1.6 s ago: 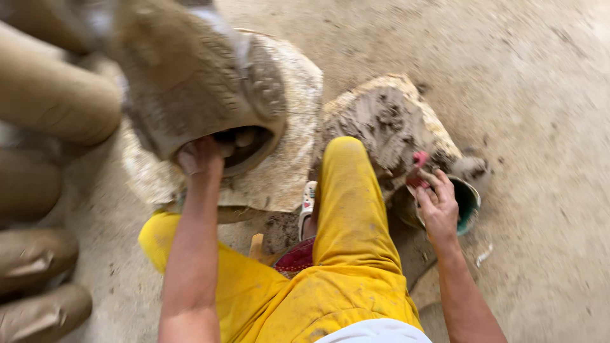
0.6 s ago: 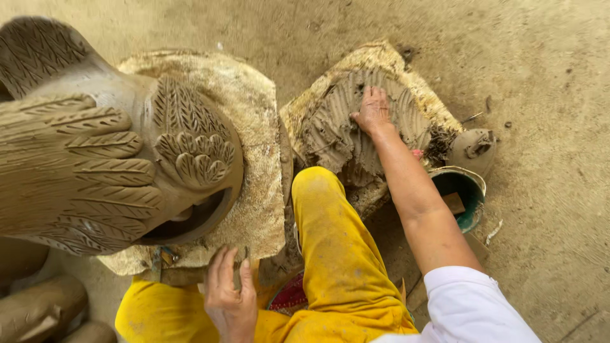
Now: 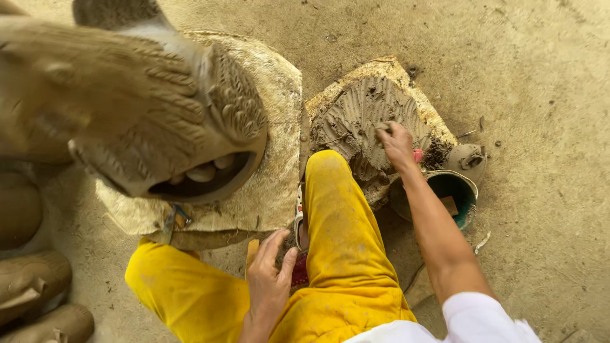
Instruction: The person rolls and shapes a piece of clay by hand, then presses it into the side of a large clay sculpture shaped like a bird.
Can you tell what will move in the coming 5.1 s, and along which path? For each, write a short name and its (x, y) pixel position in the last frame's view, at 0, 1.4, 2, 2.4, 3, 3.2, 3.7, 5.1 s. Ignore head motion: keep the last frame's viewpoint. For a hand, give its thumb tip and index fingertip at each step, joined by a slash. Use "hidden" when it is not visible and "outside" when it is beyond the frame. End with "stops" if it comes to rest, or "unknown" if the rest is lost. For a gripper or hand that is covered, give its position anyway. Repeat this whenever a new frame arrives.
egg-shaped clay lump: (383, 128) (242, 292) (299, 276) (283, 336) outside outside outside outside
left hand: (294, 248)/(285, 230) (230, 270)/(239, 238) (256, 261)/(276, 220) (234, 311)/(250, 241) (290, 315)/(291, 260) outside/(267, 261) outside/(318, 286) outside
right hand: (376, 129)/(373, 132) (325, 312)/(314, 300) (331, 231)/(338, 192) (294, 300)/(282, 265) outside/(314, 271) outside/(307, 336) (360, 328)/(339, 258) outside/(328, 323)

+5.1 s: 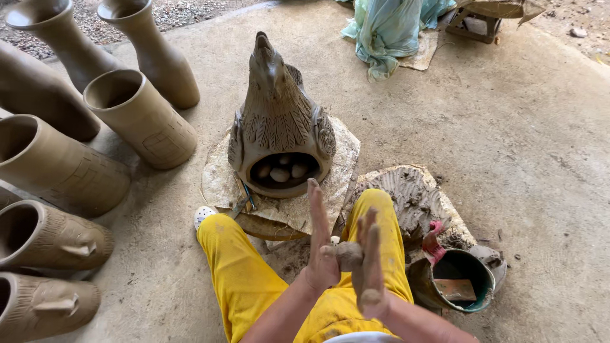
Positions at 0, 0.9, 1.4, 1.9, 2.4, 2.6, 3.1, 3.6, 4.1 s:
egg-shaped clay lump: (349, 255) (350, 252) (337, 247) (337, 239) (336, 236) (339, 241) (329, 238) (345, 240) (328, 255)
left hand: (330, 255)/(327, 195) (322, 236)/(335, 195) (327, 223)/(300, 188) (319, 242)/(310, 192) (317, 227)/(336, 205) (307, 220)/(331, 202) (301, 220)/(320, 199) (320, 244)/(316, 203) (309, 227)/(328, 214)
right hand: (364, 266)/(375, 213) (372, 250)/(364, 203) (363, 273)/(366, 215) (367, 252)/(359, 201) (359, 214)/(363, 175) (366, 222)/(360, 190) (356, 239)/(352, 202) (358, 203)/(345, 185) (336, 217)/(338, 185)

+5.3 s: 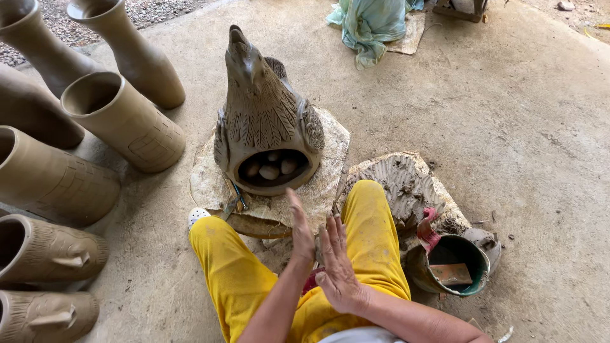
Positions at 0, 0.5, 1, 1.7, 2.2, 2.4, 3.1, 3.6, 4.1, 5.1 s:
egg-shaped clay lump: hidden (327, 241) (326, 233) (332, 246) (339, 237) (325, 241) (335, 238) (337, 238) (327, 236) (319, 248)
left hand: (291, 210)/(289, 199) (304, 222)/(317, 212) (301, 222)/(321, 209) (299, 223)/(296, 189) (306, 231)/(294, 192) (296, 227)/(296, 196) (323, 238)/(322, 196) (314, 236)/(311, 201) (302, 214)/(318, 195) (286, 225)/(292, 186)
right hand: (314, 244)/(318, 212) (323, 216)/(329, 182) (333, 211)/(333, 179) (357, 221)/(344, 194) (358, 207)/(320, 203) (348, 226)/(325, 199) (344, 219)/(345, 185) (357, 212)/(345, 194) (363, 210)/(354, 178) (343, 233)/(334, 213)

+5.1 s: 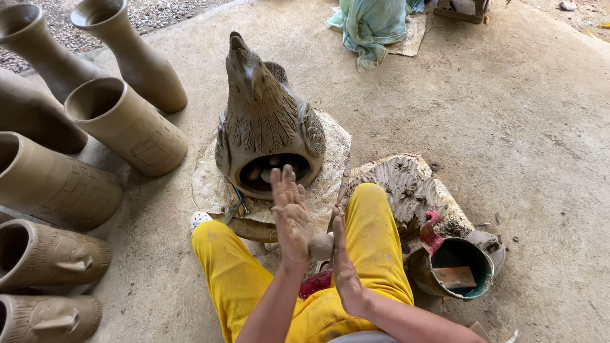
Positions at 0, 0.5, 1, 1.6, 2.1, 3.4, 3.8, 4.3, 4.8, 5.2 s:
egg-shaped clay lump: (321, 247) (330, 238) (330, 248) (334, 237) (291, 234) hidden hidden hidden hidden hidden
egg-shaped clay lump: hidden hidden hidden hidden hidden hidden hidden (401, 200) (368, 210) (346, 261)
left hand: (287, 224)/(292, 185) (310, 223)/(335, 205) (317, 228)/(336, 221) (336, 245)/(315, 210) (291, 230)/(281, 220) (262, 162)/(254, 149) (279, 187)/(272, 176) (333, 220)/(329, 207) (324, 225)/(334, 215) (326, 239)/(335, 220)
right hand: (345, 231)/(335, 212) (343, 228)/(333, 197) (336, 223)/(327, 185) (349, 230)/(338, 225) (369, 231)/(361, 227) (428, 218)/(428, 211) (400, 196)/(415, 183) (394, 207)/(396, 204) (372, 223)/(366, 209) (360, 245)/(360, 209)

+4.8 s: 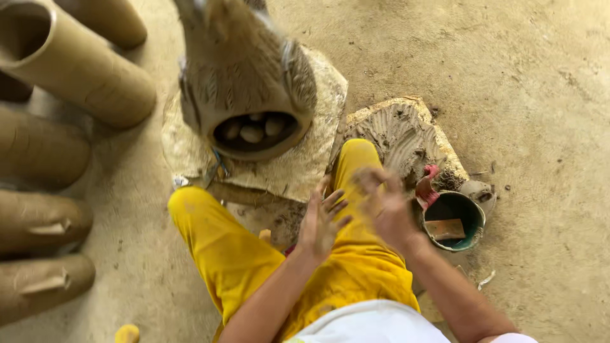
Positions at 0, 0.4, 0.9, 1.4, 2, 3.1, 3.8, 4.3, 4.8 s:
egg-shaped clay lump: (366, 181) (339, 241) (334, 249) (344, 255) (350, 234) (336, 262) (341, 270) (354, 263) (331, 260)
left hand: (316, 198)/(328, 184) (318, 218)/(329, 195) (319, 233)/(327, 193) (321, 230)/(336, 182) (334, 234)/(342, 200) (312, 274)/(308, 197) (309, 272)/(320, 191) (322, 280)/(317, 205) (319, 280)/(320, 205)
right hand: (369, 195)/(364, 181) (356, 228)/(358, 187) (345, 259)/(358, 207) (344, 256)/(376, 210) (383, 197)/(358, 170) (351, 297)/(370, 239) (366, 312)/(379, 233) (384, 270)/(393, 201) (367, 274)/(373, 210)

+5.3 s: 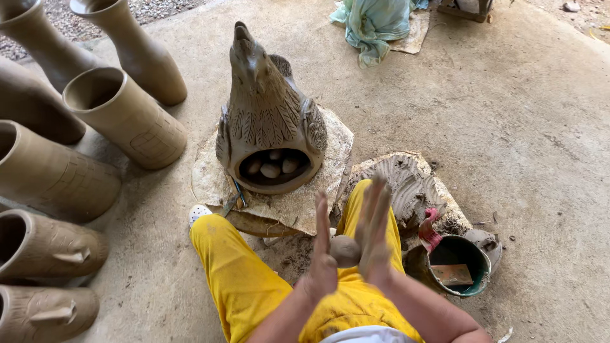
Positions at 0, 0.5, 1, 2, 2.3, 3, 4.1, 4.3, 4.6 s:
egg-shaped clay lump: (344, 251) (337, 251) (344, 250) (319, 235) (328, 234) (334, 252) (332, 238) (333, 245) (333, 238)
left hand: (332, 268)/(323, 203) (335, 278)/(324, 204) (364, 255)/(328, 207) (285, 212)/(319, 189) (286, 213)/(324, 193) (313, 230)/(316, 188) (300, 225)/(312, 203) (300, 221)/(304, 196) (312, 218)/(317, 192)
right hand: (381, 251)/(383, 195) (366, 277)/(372, 213) (374, 256)/(374, 195) (359, 219)/(363, 176) (331, 250)/(331, 221) (342, 249)/(345, 205) (339, 219)/(328, 200) (338, 232)/(328, 202) (332, 213)/(335, 183)

